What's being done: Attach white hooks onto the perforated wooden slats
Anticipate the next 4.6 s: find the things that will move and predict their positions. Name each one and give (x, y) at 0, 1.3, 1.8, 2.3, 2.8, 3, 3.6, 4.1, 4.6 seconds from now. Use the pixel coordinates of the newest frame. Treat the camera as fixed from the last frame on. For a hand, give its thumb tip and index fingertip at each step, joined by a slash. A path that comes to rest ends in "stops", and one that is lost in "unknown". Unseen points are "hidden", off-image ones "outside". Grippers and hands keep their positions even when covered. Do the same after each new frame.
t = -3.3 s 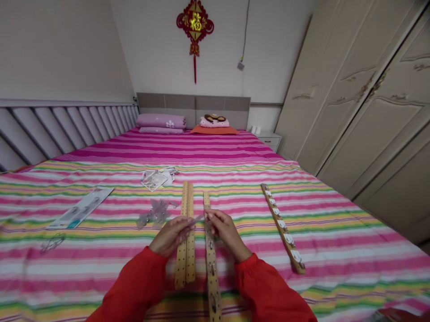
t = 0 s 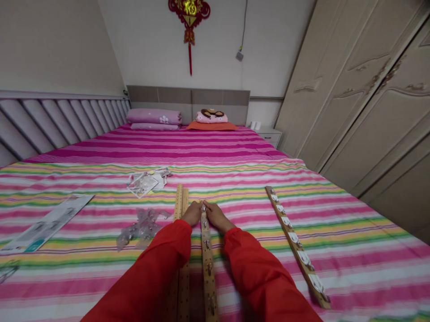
left hand: (202, 208)/(206, 210) (197, 220)/(204, 218) (201, 219)/(205, 220) (206, 222)/(204, 221) (203, 233)/(205, 217) (204, 237)/(205, 224) (203, 236)/(200, 229) (187, 240)/(187, 231) (129, 262)/(133, 255)
right hand: (204, 207)/(198, 203) (216, 227)/(210, 218) (206, 222)/(201, 216) (204, 223)/(200, 216) (207, 233)/(204, 215) (205, 233)/(204, 215) (205, 225)/(203, 215) (231, 247)/(226, 249) outside

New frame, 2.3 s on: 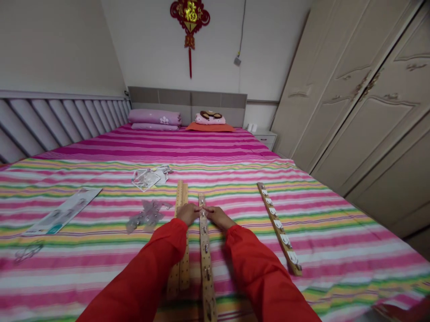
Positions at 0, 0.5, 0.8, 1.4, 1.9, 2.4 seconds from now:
left hand: (203, 212)/(202, 212) (201, 221)/(203, 208) (202, 224)/(203, 214) (201, 224)/(198, 218) (188, 223)/(187, 217) (138, 242)/(141, 237)
right hand: (202, 213)/(198, 207) (204, 221)/(202, 206) (202, 221)/(202, 206) (203, 215)/(201, 207) (224, 228)/(220, 231) outside/(211, 321)

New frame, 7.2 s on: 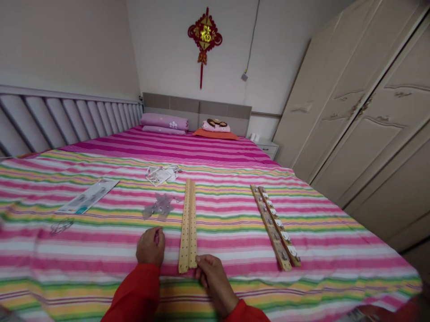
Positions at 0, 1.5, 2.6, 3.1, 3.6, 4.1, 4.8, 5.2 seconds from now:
perforated wooden slat: (193, 220) (209, 222) stops
clear adhesive hook: hidden hidden (168, 223) (170, 224) (185, 227) (193, 234) (204, 246) (211, 253)
clear adhesive hook: hidden hidden (167, 225) (165, 226) (169, 224) (180, 234) (170, 227) (170, 227)
left hand: (159, 231)/(161, 229) (159, 220)/(156, 225) (164, 227)/(156, 234) (163, 230)/(157, 238) (166, 224)/(163, 223) (184, 236)/(181, 225) (201, 245)/(200, 240) (214, 257)/(210, 255)
right hand: (197, 254)/(196, 267) (222, 263)/(220, 273) (186, 241)/(186, 236) (170, 229)/(166, 222) (186, 222)/(185, 219) (203, 236)/(199, 233) (215, 249)/(210, 243) (215, 251)/(217, 242)

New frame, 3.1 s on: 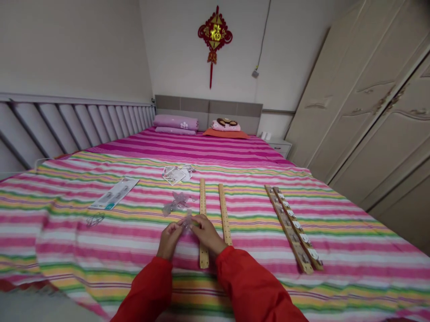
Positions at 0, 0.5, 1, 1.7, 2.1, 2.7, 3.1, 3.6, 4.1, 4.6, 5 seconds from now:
clear adhesive hook: (189, 221) (205, 225) (215, 232) (227, 243) (234, 251) (234, 254) (235, 251) (232, 252) (232, 253) (231, 255) (231, 257)
clear adhesive hook: (183, 223) (187, 221) (199, 231) (189, 223) stops
left hand: (184, 226)/(178, 233) (186, 221)/(183, 219) (205, 233)/(201, 223) (223, 242)/(220, 237) (235, 254)/(231, 253) (232, 244)/(228, 240) (235, 242)/(229, 238) (230, 244)/(228, 242) (228, 244)/(227, 243) (225, 245)/(228, 241) (224, 248)/(232, 246)
right hand: (190, 225)/(185, 219) (206, 220)/(203, 217) (224, 234)/(219, 230) (237, 246)/(231, 241) (237, 249)/(237, 240) (241, 252)/(239, 256) (238, 252)/(240, 261) (236, 253)/(241, 263) (235, 254)/(240, 263) (233, 253)/(236, 271) (233, 254)/(234, 271)

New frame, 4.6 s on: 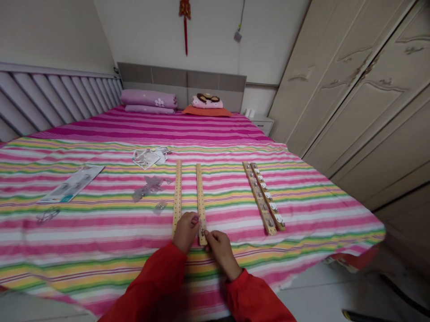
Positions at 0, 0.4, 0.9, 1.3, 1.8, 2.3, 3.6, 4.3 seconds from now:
clear adhesive hook: (160, 207) (160, 207) (160, 207) (160, 207) (157, 210) (158, 211) (201, 232) (202, 212)
left hand: (198, 222)/(201, 218) (197, 226)/(206, 222) (196, 229)/(207, 224) (193, 228)/(207, 221) (163, 210)/(163, 204) (161, 211)/(160, 210) (190, 231)/(199, 233) (201, 211)/(200, 206)
right hand: (204, 229)/(208, 244) (205, 230)/(205, 244) (199, 234)/(207, 243) (202, 234)/(207, 243) (209, 234)/(211, 248) (212, 228)/(213, 239) (208, 234)/(206, 231) (204, 211)/(207, 211)

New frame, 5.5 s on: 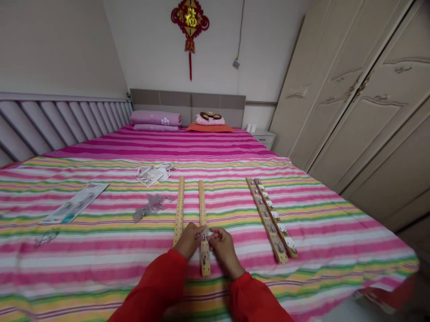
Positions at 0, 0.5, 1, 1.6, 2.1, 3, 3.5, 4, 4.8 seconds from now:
left hand: (205, 236)/(208, 230) (203, 240)/(208, 233) (203, 241)/(210, 233) (172, 199)/(176, 199) unknown
right hand: (207, 235)/(210, 230) (205, 237)/(210, 231) (207, 238)/(211, 232) (211, 234)/(213, 232) (212, 230)/(214, 231) (210, 219)/(210, 222) (207, 217)/(210, 221) (207, 217)/(209, 221) (204, 220)/(209, 220)

